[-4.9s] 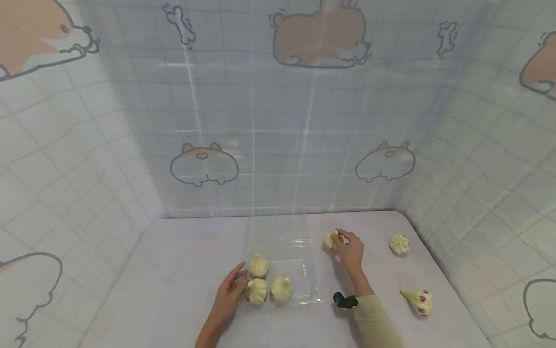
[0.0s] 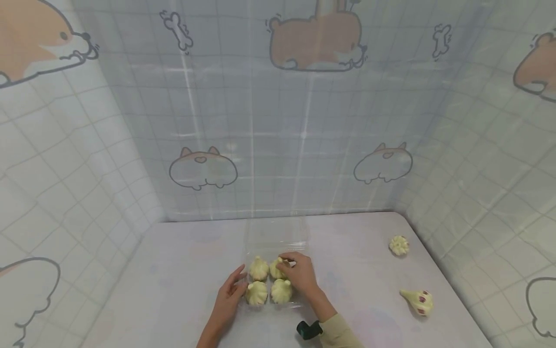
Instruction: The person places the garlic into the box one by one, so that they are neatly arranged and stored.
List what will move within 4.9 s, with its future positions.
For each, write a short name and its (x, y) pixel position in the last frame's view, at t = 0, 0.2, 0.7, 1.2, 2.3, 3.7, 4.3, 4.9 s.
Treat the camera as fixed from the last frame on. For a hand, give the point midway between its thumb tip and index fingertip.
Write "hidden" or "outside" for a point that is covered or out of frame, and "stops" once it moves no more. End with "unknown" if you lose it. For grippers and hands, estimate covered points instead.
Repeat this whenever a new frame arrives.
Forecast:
garlic bulb with purple spots: (420, 303) (420, 303) (420, 303) (420, 303) (420, 303) (419, 301) (411, 294) (392, 288)
right hand: (270, 264) (269, 265) (268, 263) (268, 264) (328, 265) (414, 294) (402, 292) (383, 285)

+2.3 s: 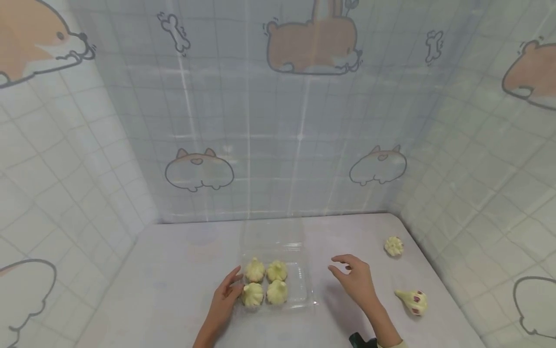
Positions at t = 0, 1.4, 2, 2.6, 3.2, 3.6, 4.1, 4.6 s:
garlic bulb with purple spots: (414, 302) (413, 301) (406, 294) (387, 288) (352, 278) (334, 271) (313, 271) (301, 279)
right hand: (324, 266) (409, 294) (397, 293) (378, 286) (347, 271) (329, 268) (307, 266) (296, 273)

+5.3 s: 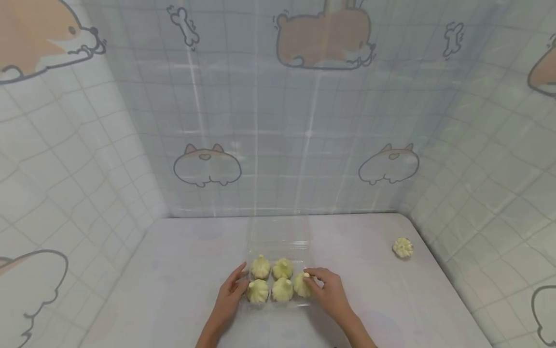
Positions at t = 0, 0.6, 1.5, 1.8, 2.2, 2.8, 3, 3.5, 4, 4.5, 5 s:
right hand: (296, 279) (295, 282) (293, 283) (293, 283) (296, 282) (335, 265) (354, 259) (399, 240) (411, 236) (404, 243) (396, 247)

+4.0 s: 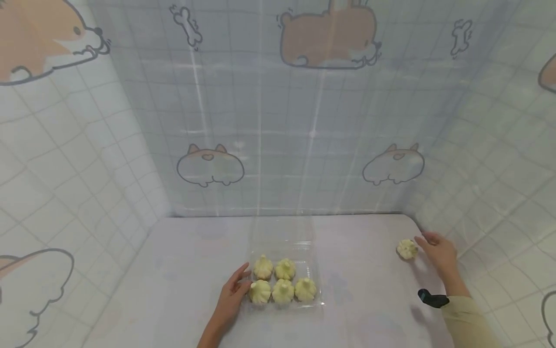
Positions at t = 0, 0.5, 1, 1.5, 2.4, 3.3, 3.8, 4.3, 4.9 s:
garlic bulb: (407, 249) (407, 249) (402, 250) (394, 255) (379, 260) (345, 256) (331, 256) (319, 256) (309, 259)
right hand: (416, 238) (408, 245) (401, 248) (391, 252) (378, 252) (340, 249) (326, 248) (312, 249) (303, 254)

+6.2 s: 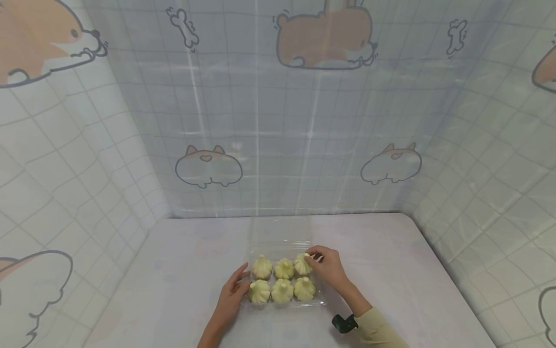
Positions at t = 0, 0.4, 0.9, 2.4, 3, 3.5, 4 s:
left hand: (240, 275) (239, 275) (239, 274) (238, 274) (229, 245) (232, 230) (239, 234)
right hand: (298, 260) (297, 261) (297, 261) (295, 262) (309, 222) (308, 223) (305, 227)

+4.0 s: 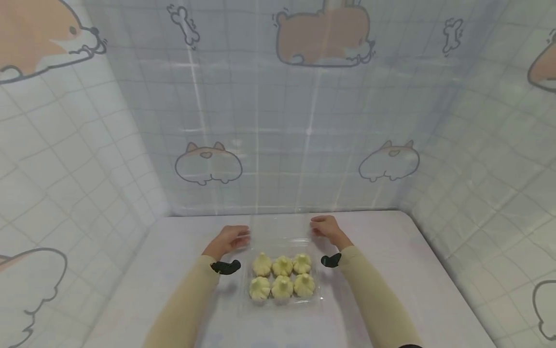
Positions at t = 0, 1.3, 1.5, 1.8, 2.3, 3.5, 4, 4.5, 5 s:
clear plastic box with hinged lid: (281, 266) (282, 251) (282, 252) (281, 254) (281, 258) stops
left hand: (238, 231) (239, 217) (238, 220) (237, 226) (228, 235) (233, 262) (235, 271) stops
right hand: (304, 224) (310, 212) (309, 216) (310, 224) (316, 234) (312, 269) (311, 275) stops

